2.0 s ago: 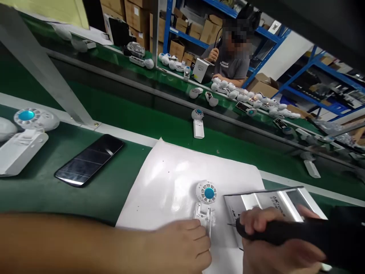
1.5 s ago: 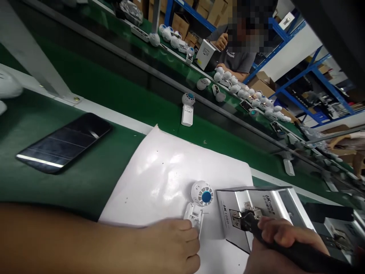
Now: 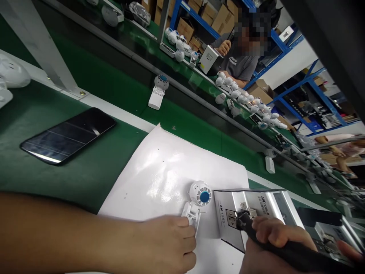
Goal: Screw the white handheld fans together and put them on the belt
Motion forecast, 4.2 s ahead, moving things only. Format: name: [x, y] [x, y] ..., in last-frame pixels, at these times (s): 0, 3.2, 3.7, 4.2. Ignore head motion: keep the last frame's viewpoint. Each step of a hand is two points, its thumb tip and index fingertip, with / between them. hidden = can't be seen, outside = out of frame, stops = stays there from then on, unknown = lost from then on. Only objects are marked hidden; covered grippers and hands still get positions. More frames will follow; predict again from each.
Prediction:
black electric screwdriver: [299, 253] [233, 230] [273, 237] [284, 263]
white handheld fan: [195, 207] [125, 91] stops
white handheld fan: [159, 91] hidden [187, 213] [189, 216]
right hand: outside/[276, 246] [234, 240]/[218, 193] [264, 265]/[253, 204] outside/[269, 256]

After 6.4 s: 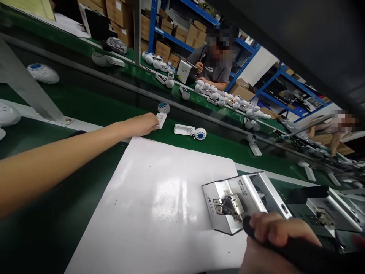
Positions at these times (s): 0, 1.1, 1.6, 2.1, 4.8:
black electric screwdriver: [299, 250] [210, 190] [271, 219] [226, 213] [269, 217]
white handheld fan: hidden [164, 200] [171, 204] [170, 204] [130, 117]
white handheld fan: [254, 145] [254, 145] [254, 145] [254, 145] [182, 204]
right hand: [326, 261]/[288, 242] [188, 204]/[193, 181] [310, 244]/[292, 197] [249, 232]/[232, 191] [302, 231]/[258, 215]

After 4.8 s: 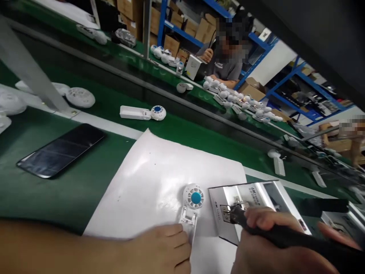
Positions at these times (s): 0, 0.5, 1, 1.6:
black electric screwdriver: [297, 240] [229, 224] [242, 213] [286, 240]
white handheld fan: [190, 211] [167, 212] [171, 211] [175, 210]
right hand: [350, 269]/[279, 233] [252, 256]/[239, 198] [217, 224]/[217, 194] [344, 268]/[301, 212]

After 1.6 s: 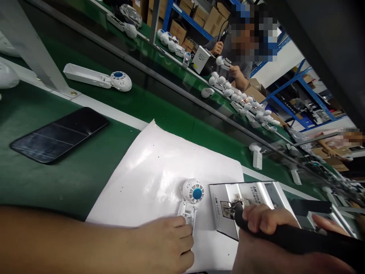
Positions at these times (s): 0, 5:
white handheld fan: [190, 205] outside
white handheld fan: [257, 155] [158, 186]
left hand: [181, 267]/[181, 260] [163, 192]/[160, 179]
right hand: [353, 266]/[310, 213] [185, 183]/[200, 154]

